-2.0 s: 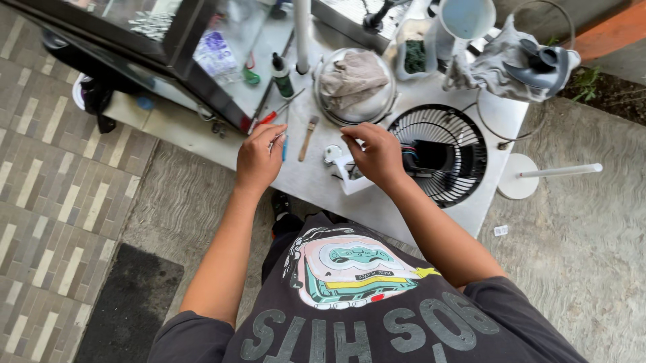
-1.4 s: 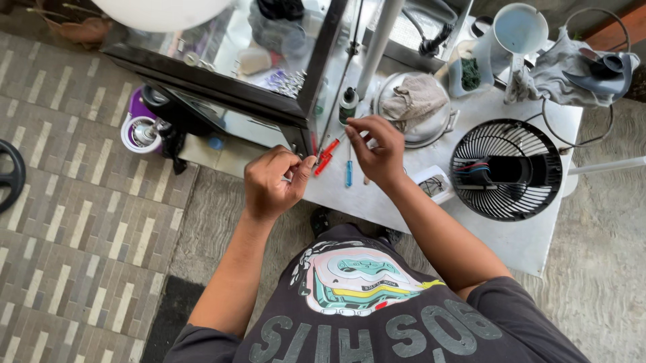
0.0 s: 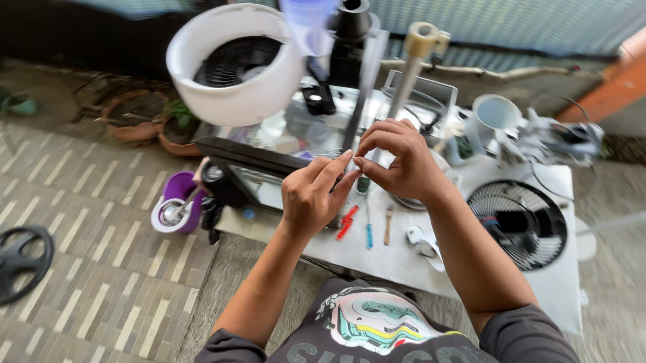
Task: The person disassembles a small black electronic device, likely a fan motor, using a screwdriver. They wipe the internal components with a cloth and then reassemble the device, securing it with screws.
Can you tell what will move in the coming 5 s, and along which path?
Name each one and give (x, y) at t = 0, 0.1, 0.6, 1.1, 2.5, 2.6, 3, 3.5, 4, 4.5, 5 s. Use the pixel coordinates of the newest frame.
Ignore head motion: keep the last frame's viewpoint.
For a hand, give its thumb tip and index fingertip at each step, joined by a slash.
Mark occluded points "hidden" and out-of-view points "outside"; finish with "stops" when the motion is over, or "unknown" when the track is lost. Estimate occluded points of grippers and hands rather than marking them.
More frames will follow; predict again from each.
dark blue-handled screwdriver: hidden hidden hidden (495, 220) (548, 195) (547, 195) (544, 193) (532, 191) (514, 192) (506, 200) (496, 195)
black fan grille with motor housing: (515, 224) (515, 224) (515, 224) (515, 224) (515, 224) (515, 224) (515, 224) (515, 224) (500, 173) (499, 180) (497, 180)
small metal screw: (353, 155) (383, 166) (516, 200) (514, 204) (471, 187) (471, 187) (469, 186) (467, 180) (479, 183) hidden hidden
left hand: (353, 170)/(347, 150) (381, 175)/(383, 157) (509, 200)/(527, 196) (512, 207)/(514, 200) (464, 186)/(467, 185) (464, 186)/(467, 185) (464, 182)/(468, 182) (462, 176)/(463, 170) (462, 212)/(459, 176) (457, 218)/(458, 189) (460, 219)/(459, 189)
right hand: (358, 164)/(363, 158) (384, 172)/(389, 165) (513, 211)/(509, 207) (481, 234)/(492, 212) (571, 203)/(567, 191) (570, 201)/(565, 191) (565, 199)/(561, 190) (531, 188)/(533, 186) (509, 186)/(515, 187) (492, 195)/(500, 194) (482, 192)/(492, 189)

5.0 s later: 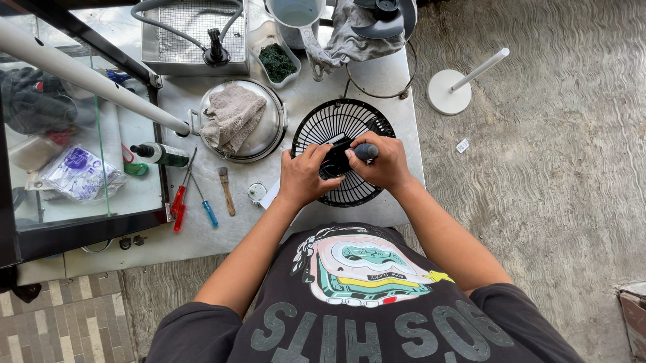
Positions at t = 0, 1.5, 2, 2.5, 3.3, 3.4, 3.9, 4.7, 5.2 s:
dark blue-handled screwdriver: (361, 151) (355, 149) (344, 144) (346, 145) (341, 148) (342, 147) (343, 143) (343, 147) (340, 150)
left hand: (342, 180)/(330, 148) (342, 179)/(330, 148) (342, 178)/(330, 145) (342, 177)/(328, 144) (342, 174)/(328, 143) (343, 175)/(328, 141) (341, 172)/(327, 140) (345, 174)/(330, 134) (335, 173)/(327, 140)
right hand: (347, 153)/(355, 146) (341, 152)/(351, 144) (335, 151)/(340, 124) (334, 156)/(329, 137) (343, 150)/(332, 135) (336, 156)/(331, 139) (342, 152)/(330, 135) (340, 156)/(330, 140) (352, 160)/(343, 152)

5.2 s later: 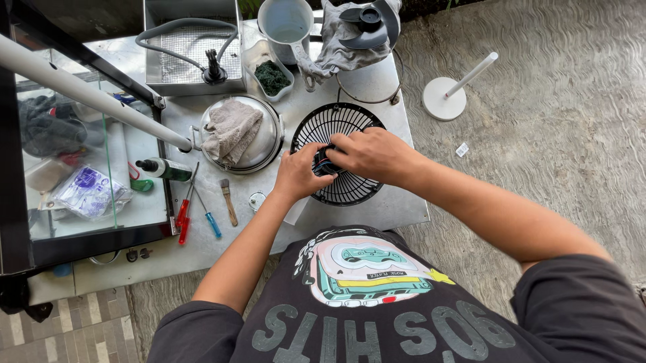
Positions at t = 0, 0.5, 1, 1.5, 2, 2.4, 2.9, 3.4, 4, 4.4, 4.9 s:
left hand: (334, 177)/(324, 146) (337, 177)/(328, 146) (337, 156)/(330, 148) (327, 152)/(329, 142) (337, 155)/(329, 146) (332, 152)/(330, 144) (341, 161)/(330, 144) stops
right hand: (348, 160)/(338, 153) (329, 149)/(350, 147) (331, 143)/(346, 145) (339, 156)/(340, 154) (321, 135)/(337, 139) (337, 148)/(322, 140) (341, 151)/(345, 145) (336, 160)/(324, 142) (334, 156)/(342, 149) (346, 165)/(327, 145) (342, 160)/(354, 146)

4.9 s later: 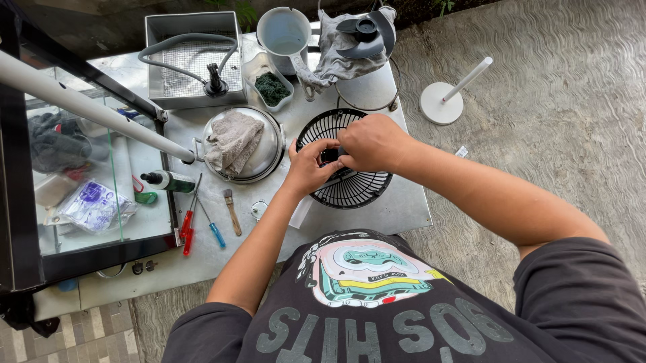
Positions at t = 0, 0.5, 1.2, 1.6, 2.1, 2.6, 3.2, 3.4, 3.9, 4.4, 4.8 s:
right hand: (345, 163)/(356, 150) (342, 177)/(333, 153) (323, 155)/(341, 149) (338, 161)/(324, 155) (330, 154)/(344, 149) (336, 170)/(332, 157) (341, 178)/(333, 154) (342, 168)/(330, 159) (326, 171)/(343, 153) (330, 164)/(349, 151) (336, 174)/(330, 157)

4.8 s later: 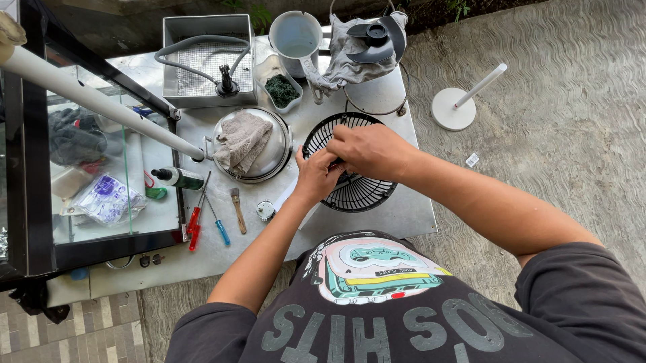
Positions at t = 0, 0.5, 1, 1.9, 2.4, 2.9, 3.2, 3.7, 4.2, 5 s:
dark blue-handled screwdriver: hidden hidden hidden hidden (379, 146) (407, 142) (392, 151) (372, 156) (376, 102) (376, 102)
black fan grille with motor housing: (350, 161) (352, 162) (351, 164) (354, 165) (350, 160) (338, 169) (336, 173) (327, 170) (330, 172) (325, 96)
left hand: (346, 166)/(344, 157) (347, 165)/(348, 155) (353, 186)/(343, 151) (353, 180)/(345, 162) (352, 180)/(339, 141) (356, 178)/(335, 145) (355, 183)/(332, 157) (356, 197)/(338, 174) (328, 215)/(318, 202) (115, 326)/(112, 323)
right hand: (346, 170)/(341, 153) (340, 156)/(358, 148) (355, 162)/(359, 162) (345, 167)/(344, 162) (384, 155)/(387, 146) (417, 151)/(413, 142) (396, 164)/(397, 150) (374, 170)/(383, 161) (382, 146)/(389, 157) (172, 255)/(175, 246)

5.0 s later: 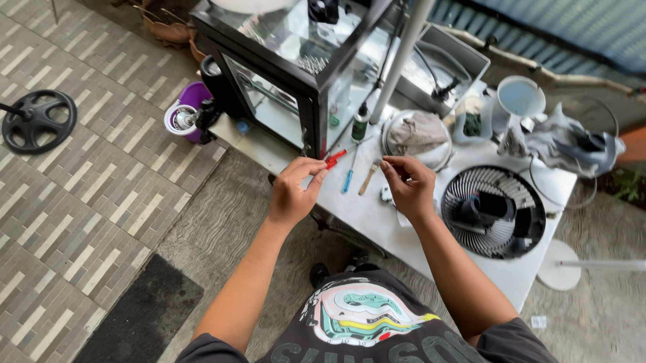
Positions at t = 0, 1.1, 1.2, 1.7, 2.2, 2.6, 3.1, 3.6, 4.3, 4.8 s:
dark blue-handled screwdriver: (545, 195) (545, 195) (545, 195) (545, 195) (545, 195) (545, 195) (545, 195) (568, 198) (629, 194) (629, 201)
small metal screw: hidden outside outside (420, 3) (554, 178) (579, 244) (629, 220) (642, 180) (583, 188) (579, 187)
left hand: (324, 171)/(322, 168) outside outside (416, 7)/outside (554, 172)/(568, 171) (583, 240)/(586, 240) (628, 219)/(637, 219) (640, 181)/(639, 176) (582, 190)/(577, 188) (574, 186)/(575, 182)
right hand: (383, 163)/(387, 159) outside outside (419, 18)/(426, 12) (545, 188)/(540, 187) (574, 247)/(564, 248) (622, 225)/(610, 228) (578, 205)/(580, 209) outside outside

